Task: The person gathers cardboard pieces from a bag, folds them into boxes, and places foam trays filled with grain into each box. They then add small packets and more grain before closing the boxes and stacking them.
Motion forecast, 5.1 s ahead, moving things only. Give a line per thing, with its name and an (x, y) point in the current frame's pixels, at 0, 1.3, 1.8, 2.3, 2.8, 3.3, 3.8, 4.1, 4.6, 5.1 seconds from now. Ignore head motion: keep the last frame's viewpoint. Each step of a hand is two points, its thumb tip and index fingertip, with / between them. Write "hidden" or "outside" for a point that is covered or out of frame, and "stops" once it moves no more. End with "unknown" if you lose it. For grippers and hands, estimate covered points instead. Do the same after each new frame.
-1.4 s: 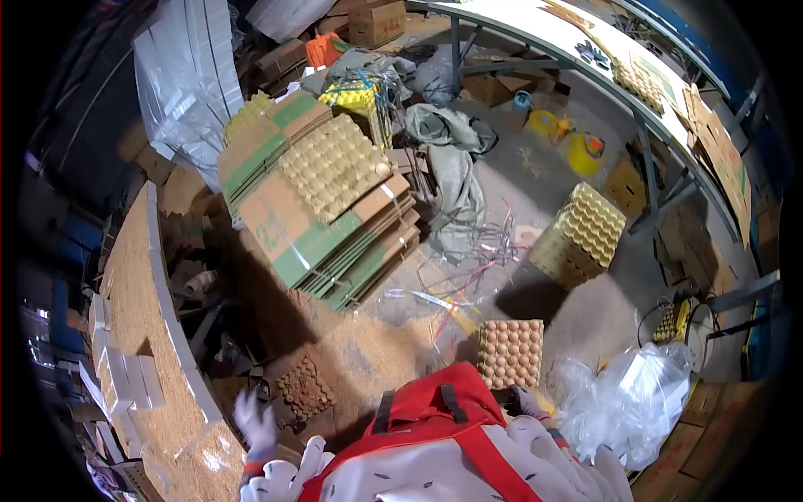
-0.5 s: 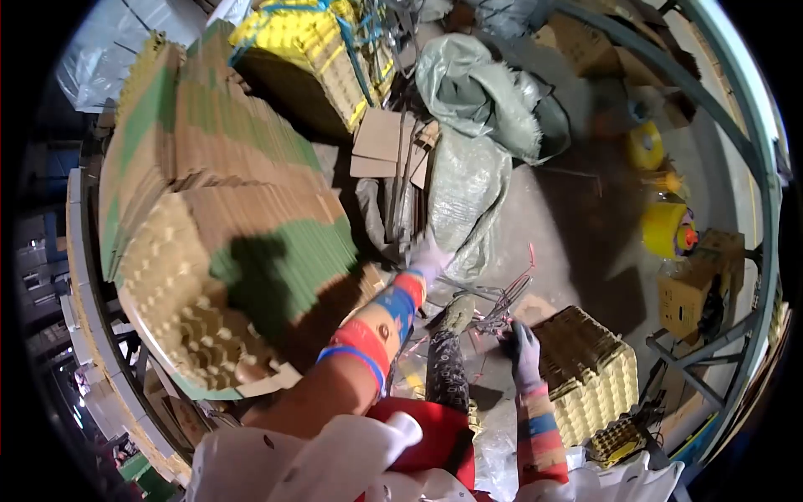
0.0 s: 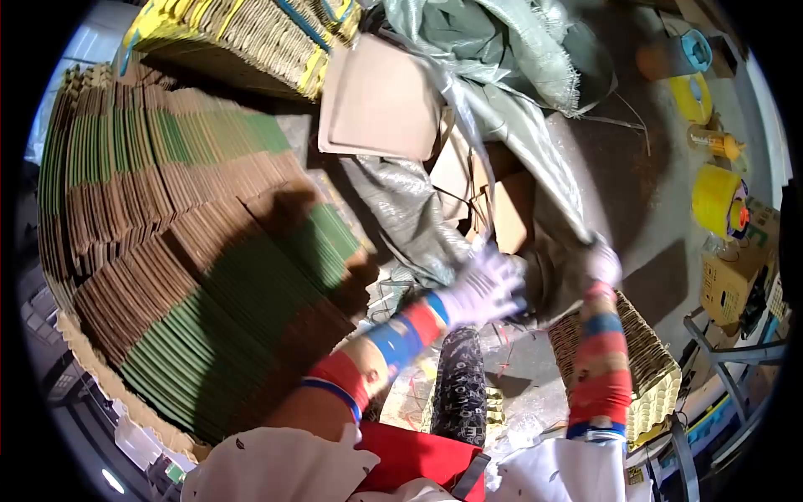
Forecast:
grey-green woven sack: (502, 188) (424, 219) (490, 173) (478, 186) (470, 178) (456, 195) (470, 187) (496, 246) (476, 194) (476, 194)
grey plastic strap: (470, 144) (647, 260) (666, 220) stops
bunch of cardboard pieces: (383, 103) (383, 103) (470, 182) (482, 203) (467, 217) (482, 229) (514, 235) (518, 188) (519, 237) (529, 215)
left hand: (507, 299)/(518, 272) (367, 117)/(362, 123) (496, 223)/(458, 188) (457, 198)/(460, 190) (444, 199)/(435, 193) (447, 215)/(443, 208) (472, 241)/(470, 234) (483, 228)/(486, 225) (477, 219)/(478, 218) (491, 226)/(492, 219)
right hand: (579, 242)/(591, 237) (721, 227)/(728, 240) (469, 249)/(466, 240) (549, 189)/(556, 184) (518, 218)/(535, 215) (547, 203)/(559, 200) (561, 207)/(565, 202) (600, 199)/(593, 177) (519, 233)/(529, 221) (549, 200)/(562, 182)

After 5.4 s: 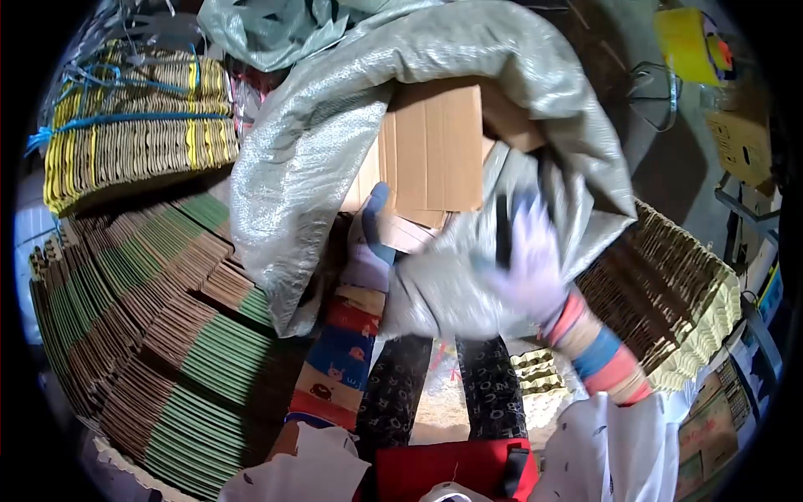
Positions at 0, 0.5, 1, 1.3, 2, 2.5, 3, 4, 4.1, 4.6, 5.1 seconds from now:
grey-green woven sack: (439, 176) (376, 146) (376, 146) (376, 146) hidden hidden hidden hidden hidden hidden hidden
bunch of cardboard pieces: (427, 157) (441, 196) (440, 223) (440, 274) hidden outside outside (186, 477) (183, 481) outside outside
left hand: (398, 200)/(403, 187) (336, 190)/(344, 177) (295, 329)/(307, 279) (308, 428)/(333, 394) unknown
right hand: (494, 251)/(531, 187) (571, 277)/(584, 241) (540, 425)/(546, 383) outside unknown

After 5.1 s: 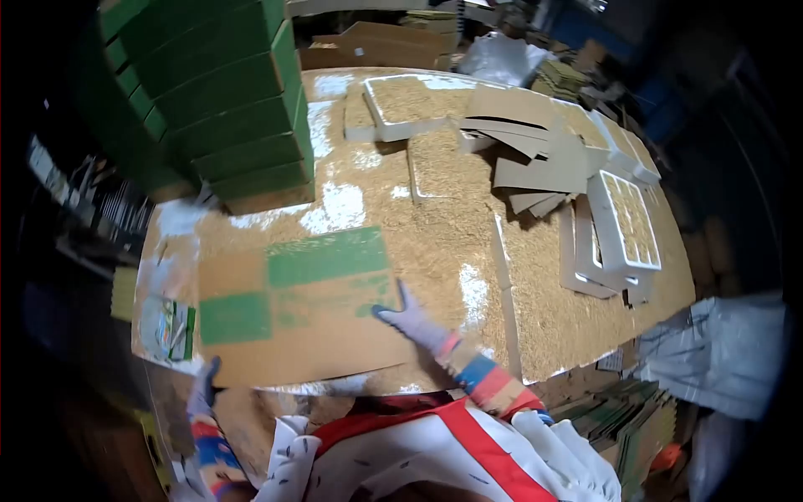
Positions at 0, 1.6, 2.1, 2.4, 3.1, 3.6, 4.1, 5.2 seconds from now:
green and brown cardboard box: (299, 307) (381, 246) (373, 265) (371, 205) (379, 245) (393, 249) (376, 260) (391, 237)
foam tray of grain: (625, 223) (625, 223) (625, 223) (625, 223) (628, 223) (623, 214) (387, 209) (404, 248)
left hand: (218, 358)/(223, 355) (274, 216)/(298, 178) (323, 236)/(279, 201) (303, 282)/(286, 252) (297, 251)/(304, 204) (316, 232)/(308, 190) (314, 217)/(311, 196) (202, 232)/(190, 226)
right hand: (378, 310)/(400, 276) (462, 266)/(440, 218) (428, 281)/(434, 225) (463, 279)/(464, 223) (598, 201)/(603, 181) (619, 249)/(642, 215) (443, 355)/(490, 259) (413, 278)/(401, 207)

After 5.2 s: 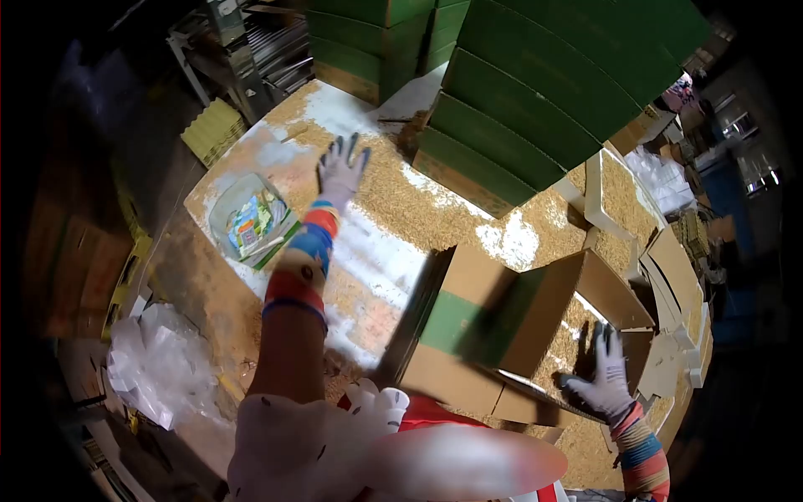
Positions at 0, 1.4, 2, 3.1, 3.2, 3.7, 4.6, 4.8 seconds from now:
green and brown cardboard box: (577, 329) (577, 329) (577, 329) (567, 333) (578, 339) (739, 192) outside outside
foam tray of grain: (571, 349) (563, 328) (563, 328) hidden hidden hidden hidden hidden
small colourful packet: hidden (286, 252) (354, 204) hidden hidden hidden hidden hidden
flat cardboard sheet: hidden hidden (713, 351) (563, 332) (570, 345) hidden hidden hidden
green and brown cardboard box: (464, 333) (464, 333) (464, 333) (464, 333) (464, 333) (464, 333) (481, 329) (488, 333)
left hand: (371, 159)/(359, 140) (288, 258)/(274, 246) (337, 210)/(338, 190) (539, 328)/(541, 289) (554, 335)/(552, 288) unknown
right hand: (567, 383)/(602, 325) (632, 352)/(636, 343) (688, 404)/(696, 392) (584, 370)/(587, 350) (593, 369)/(589, 353) (733, 268)/(725, 238) (542, 364)/(567, 302) (511, 425)/(526, 400)

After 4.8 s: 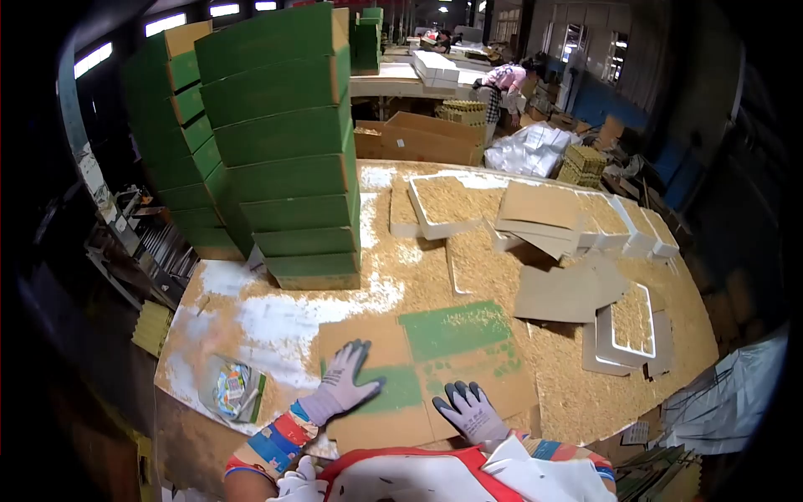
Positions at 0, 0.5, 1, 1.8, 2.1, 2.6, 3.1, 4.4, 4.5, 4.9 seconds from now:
green and brown cardboard box: (427, 374) (413, 345) (405, 335) (395, 335) (406, 339) (421, 338) (444, 347) (370, 382) (370, 382) (417, 337)
foam tray of grain: (627, 321) (627, 321) (627, 321) (627, 321) (627, 321) (633, 322) (630, 333) (402, 326) (409, 334) (420, 344)
left hand: (382, 385)/(367, 342) (358, 337)/(370, 319) (387, 360)/(396, 344) (336, 324)/(321, 330) (330, 355)/(323, 324) (364, 313)/(358, 276) (382, 316)/(383, 280) (367, 299)/(365, 294) (360, 303)/(359, 296) (234, 384)/(225, 380)
right hand: (453, 426)/(438, 398) (465, 352)/(474, 301) (471, 411)/(442, 364) (474, 332)/(470, 302) (476, 385)/(485, 344) (603, 304)/(618, 292) (606, 347)/(614, 317) (439, 376)/(421, 345) (434, 384)/(417, 358) (455, 371)/(445, 328)

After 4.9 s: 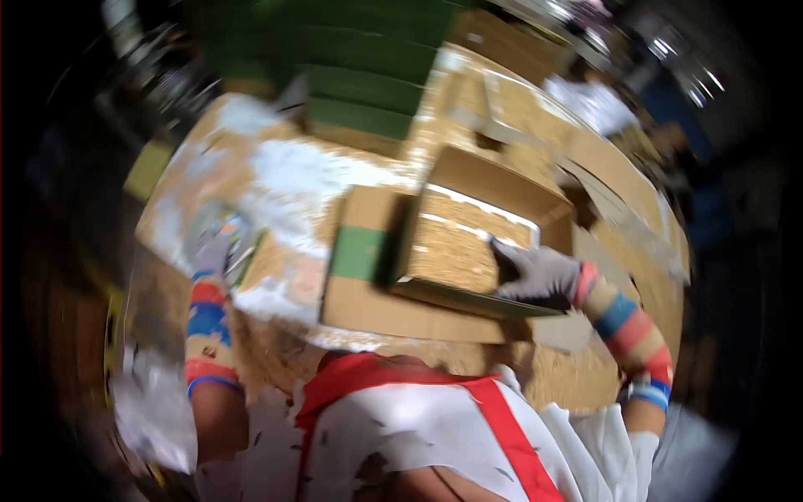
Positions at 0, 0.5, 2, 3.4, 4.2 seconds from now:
small colourful packet: hidden (398, 157) (510, 244) (574, 261) (508, 242)
flat cardboard sheet: (577, 307) (575, 285) (504, 96) (539, 114) (546, 140)
left hand: (226, 239)/(217, 232) (380, 194)/(382, 169) (461, 134)/(449, 121) (466, 165)/(468, 146) (446, 203)/(462, 172)
right hand: (503, 290)/(503, 238) (563, 314)/(601, 287) (513, 176)/(524, 162) (599, 270)/(594, 262) (518, 287)/(515, 242)

